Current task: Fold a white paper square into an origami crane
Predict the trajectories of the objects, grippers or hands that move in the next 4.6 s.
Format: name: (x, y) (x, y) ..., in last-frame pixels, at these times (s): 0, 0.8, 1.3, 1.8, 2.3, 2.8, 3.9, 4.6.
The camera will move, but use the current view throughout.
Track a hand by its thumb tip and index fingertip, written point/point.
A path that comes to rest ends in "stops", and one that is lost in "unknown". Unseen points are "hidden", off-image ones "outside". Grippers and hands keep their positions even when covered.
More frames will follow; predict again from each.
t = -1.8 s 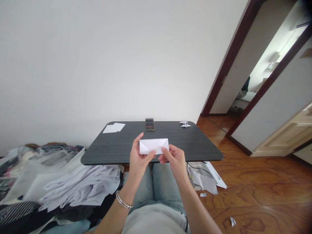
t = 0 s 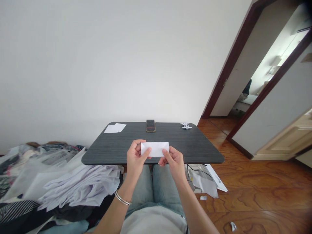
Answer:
left hand: (152, 148)/(145, 142) (156, 151)/(147, 139) (151, 151)/(145, 139) (154, 152)/(147, 139) (152, 150)/(144, 137) (154, 150)/(145, 139) (149, 149)/(146, 142) (155, 145)/(155, 144)
right hand: (163, 149)/(161, 154) (157, 153)/(157, 159) (159, 152)/(159, 159) (163, 149)/(161, 157) (165, 148)/(162, 156) (163, 147)/(163, 152) (157, 147)/(157, 151) (158, 145)/(156, 150)

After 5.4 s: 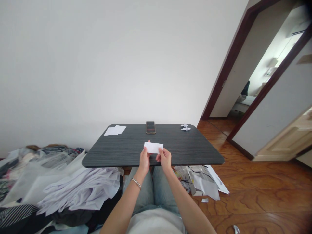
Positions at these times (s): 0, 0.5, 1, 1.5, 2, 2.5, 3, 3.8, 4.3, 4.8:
left hand: (145, 146)/(148, 141) (155, 150)/(155, 149) (154, 151)/(154, 151) (153, 152)/(154, 152) (150, 150)/(150, 150) (153, 153)/(153, 153) (153, 154)/(153, 156) (149, 151)/(149, 151) (152, 155)/(152, 156) (147, 152)/(147, 155)
right hand: (160, 147)/(158, 153) (161, 147)/(159, 152) (154, 152)/(155, 154) (155, 152)/(156, 155) (164, 148)/(163, 151) (154, 153)/(154, 155) (153, 153)/(153, 157) (157, 152)/(157, 155) (152, 154)/(153, 158) (157, 153)/(158, 156)

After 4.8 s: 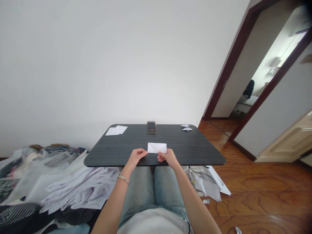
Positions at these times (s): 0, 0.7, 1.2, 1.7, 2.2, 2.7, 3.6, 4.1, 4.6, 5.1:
creased white paper square: (157, 148) (153, 149) (151, 150) (150, 148) (150, 149) (151, 151) stops
left hand: (147, 152)/(147, 154) (152, 155)/(151, 156) (150, 154)/(149, 156) (149, 153)/(148, 155) (150, 153)/(150, 156) (152, 156)/(150, 150) (145, 150)/(144, 144) (146, 151)/(145, 148) (147, 152)/(144, 142) (146, 151)/(147, 148)

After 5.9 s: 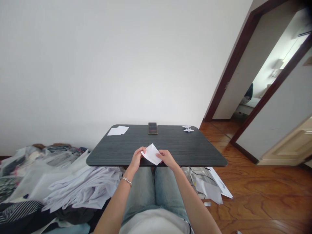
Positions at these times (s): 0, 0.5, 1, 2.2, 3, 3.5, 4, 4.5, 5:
creased white paper square: (152, 154) (154, 152) (154, 152) (152, 153) (156, 152) (161, 158) (164, 162) (164, 155) (162, 153)
left hand: (145, 152)/(145, 155) (152, 154)/(146, 142) (150, 152)/(149, 146) (148, 151)/(144, 143) (150, 156)/(150, 155) (152, 162)/(154, 161) (155, 167)/(153, 168) (155, 160)/(148, 165) (161, 157)/(148, 138)
right hand: (155, 154)/(157, 158) (159, 150)/(160, 154) (159, 151)/(159, 154) (162, 154)/(158, 148) (161, 157)/(160, 154) (167, 162)/(166, 162) (172, 164)/(171, 169) (175, 159)/(176, 169) (171, 153)/(174, 163)

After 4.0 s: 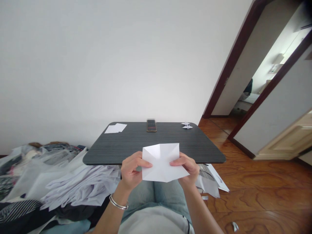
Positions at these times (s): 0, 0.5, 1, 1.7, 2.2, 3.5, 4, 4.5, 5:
creased white paper square: (162, 162) (162, 154) (160, 152) (159, 151) (159, 150) (157, 153) stops
left hand: (153, 168)/(151, 169) (153, 161)/(145, 165) (159, 157)/(146, 137) (160, 157)/(144, 136) (158, 154)/(143, 136) (158, 154)/(146, 137) (158, 154)/(151, 146) (156, 154)/(150, 148) (155, 152)/(149, 148)
right hand: (171, 164)/(170, 169) (173, 159)/(175, 169) (169, 153)/(172, 163) (169, 152)/(172, 155) (170, 151)/(169, 149) (168, 152)/(168, 152) stops

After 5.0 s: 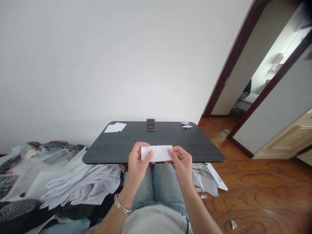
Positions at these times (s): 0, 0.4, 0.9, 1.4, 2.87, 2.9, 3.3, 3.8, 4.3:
left hand: (155, 151)/(148, 147) (154, 150)/(147, 147) (154, 150)/(145, 139) (157, 153)/(143, 136) (154, 151)/(145, 138) (155, 151)/(145, 137) (154, 151)/(146, 140) (158, 152)/(151, 144) (158, 155)/(150, 142)
right hand: (169, 149)/(168, 153) (166, 151)/(166, 157) (167, 150)/(166, 157) (167, 150)/(167, 156) (167, 149)/(167, 156) (167, 149)/(167, 155) (166, 149)/(167, 156) (164, 150)/(164, 157) (160, 154)/(160, 159)

